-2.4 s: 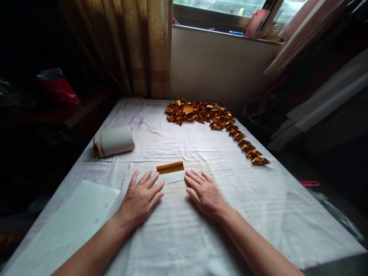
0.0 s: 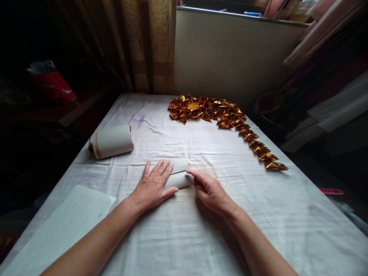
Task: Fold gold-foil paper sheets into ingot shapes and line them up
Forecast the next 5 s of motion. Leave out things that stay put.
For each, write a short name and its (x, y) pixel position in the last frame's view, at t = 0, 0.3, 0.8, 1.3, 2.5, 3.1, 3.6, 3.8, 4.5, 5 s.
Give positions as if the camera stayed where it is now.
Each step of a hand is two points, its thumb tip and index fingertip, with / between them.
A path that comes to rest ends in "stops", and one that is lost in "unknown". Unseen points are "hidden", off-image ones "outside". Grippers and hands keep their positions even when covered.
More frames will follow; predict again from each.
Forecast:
left hand: (177, 189)/(175, 166) (176, 194)/(177, 174) (167, 183)/(170, 184) (164, 179)/(170, 174) (171, 189)/(175, 178) (171, 190)/(176, 178) (177, 195)/(179, 179) (176, 195)/(177, 180) (163, 200)/(165, 182) (162, 200)/(165, 182)
right hand: (200, 188)/(185, 172) (191, 183)/(184, 179) (185, 179)/(181, 179) (182, 171)/(182, 174) (183, 170)/(185, 169) (177, 173)/(182, 172) (188, 173)/(187, 171) (187, 173)/(187, 171) (190, 172)/(189, 165) (174, 194)/(174, 173)

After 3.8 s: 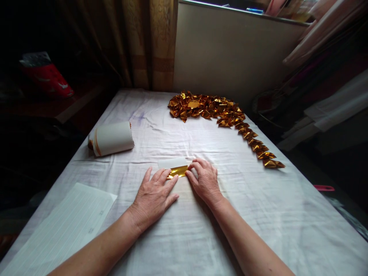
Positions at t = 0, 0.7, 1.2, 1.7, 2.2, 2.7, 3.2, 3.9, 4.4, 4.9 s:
gold-foil paper sheet with white back: (174, 169) (174, 169) (172, 171) (173, 164) (177, 155) (178, 155) (177, 156) stops
left hand: (177, 192)/(178, 177) (164, 197)/(167, 180) (164, 197)/(166, 180) (166, 181)/(170, 174) (172, 167)/(174, 165) (172, 164)/(173, 164) (171, 165)/(171, 167) (170, 165)/(169, 167) stops
right hand: (188, 170)/(188, 169) (192, 169)/(190, 163) (176, 192)/(175, 171) (182, 176)/(184, 160) (178, 166)/(173, 163) (173, 164)/(173, 166) (176, 165)/(176, 169) stops

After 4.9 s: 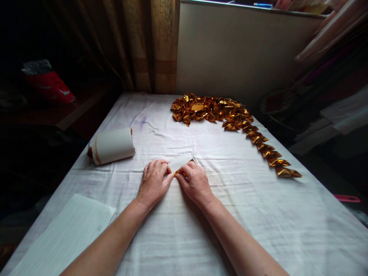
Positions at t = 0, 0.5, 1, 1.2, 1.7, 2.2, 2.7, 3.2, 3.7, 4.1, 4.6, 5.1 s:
gold-foil paper sheet with white back: (178, 166) (178, 166) (178, 166) (178, 166) (180, 166) (181, 169) (179, 166) (178, 176) (181, 176) stops
left hand: (171, 174)/(169, 175) (168, 174)/(170, 174) (174, 175)/(170, 174) (170, 174)/(170, 174) (175, 176)/(180, 174) (178, 178)/(180, 175) (174, 173)/(174, 175) (173, 180)/(177, 177) (182, 182)/(174, 179) stops
right hand: (178, 173)/(179, 175) (182, 173)/(179, 177) (181, 174)/(179, 177) (181, 174)/(179, 177) (182, 174)/(178, 177) (195, 176)/(185, 171) (190, 169)/(186, 168) (182, 182)/(177, 184) (189, 183)/(187, 182) (188, 177)/(190, 180) stops

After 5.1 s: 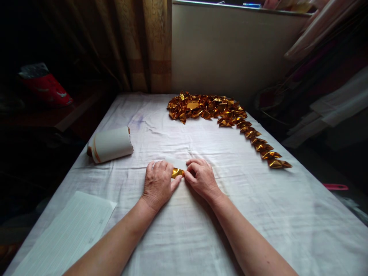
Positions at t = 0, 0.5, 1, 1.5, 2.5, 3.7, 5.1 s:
left hand: (179, 176)/(172, 173) (180, 175)/(172, 173) (179, 174)/(172, 173) (178, 176)/(172, 174) (167, 175)/(171, 169) (170, 176)/(170, 176) (169, 172)/(172, 170)
right hand: (187, 171)/(188, 174) (184, 172)/(185, 173) (181, 167)/(185, 172) (187, 172)/(185, 171) (182, 180)/(179, 173) (182, 180)/(182, 176) (189, 168)/(184, 164)

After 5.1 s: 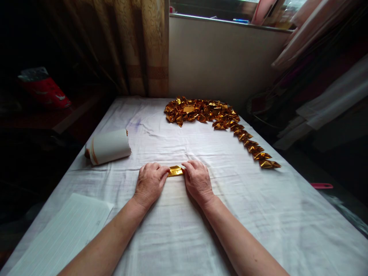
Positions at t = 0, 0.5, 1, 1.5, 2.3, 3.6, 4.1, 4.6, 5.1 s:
left hand: (167, 173)/(169, 171) (167, 173)/(169, 172) (171, 189)/(173, 171) (164, 192)/(166, 175) (171, 194)/(173, 176) (166, 176)/(170, 175) (177, 181)/(178, 179) (168, 178)/(170, 177) (170, 180)/(170, 176)
right hand: (185, 169)/(181, 165) (179, 181)/(179, 166) (178, 183)/(178, 167) (178, 182)/(178, 166) (177, 183)/(178, 166) (186, 177)/(184, 179) (180, 179)/(178, 181) (181, 180)/(177, 180) (176, 185)/(175, 187)

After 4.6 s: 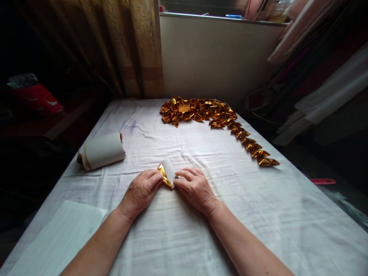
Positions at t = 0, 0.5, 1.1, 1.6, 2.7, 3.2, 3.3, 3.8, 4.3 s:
left hand: (162, 181)/(165, 180) (165, 183)/(166, 179) (167, 185)/(165, 180) (169, 185)/(162, 186) (169, 186)/(163, 187) (166, 188)/(162, 187) (164, 188)/(162, 187) (160, 183)/(162, 184) (165, 187)/(162, 188)
right hand: (176, 183)/(173, 183) (171, 188)/(170, 190) (173, 182)/(172, 184) (173, 182)/(173, 183) (173, 181)/(173, 181) (185, 173)/(180, 166) (186, 172)/(181, 165) (189, 181)/(178, 169) (188, 179)/(178, 172)

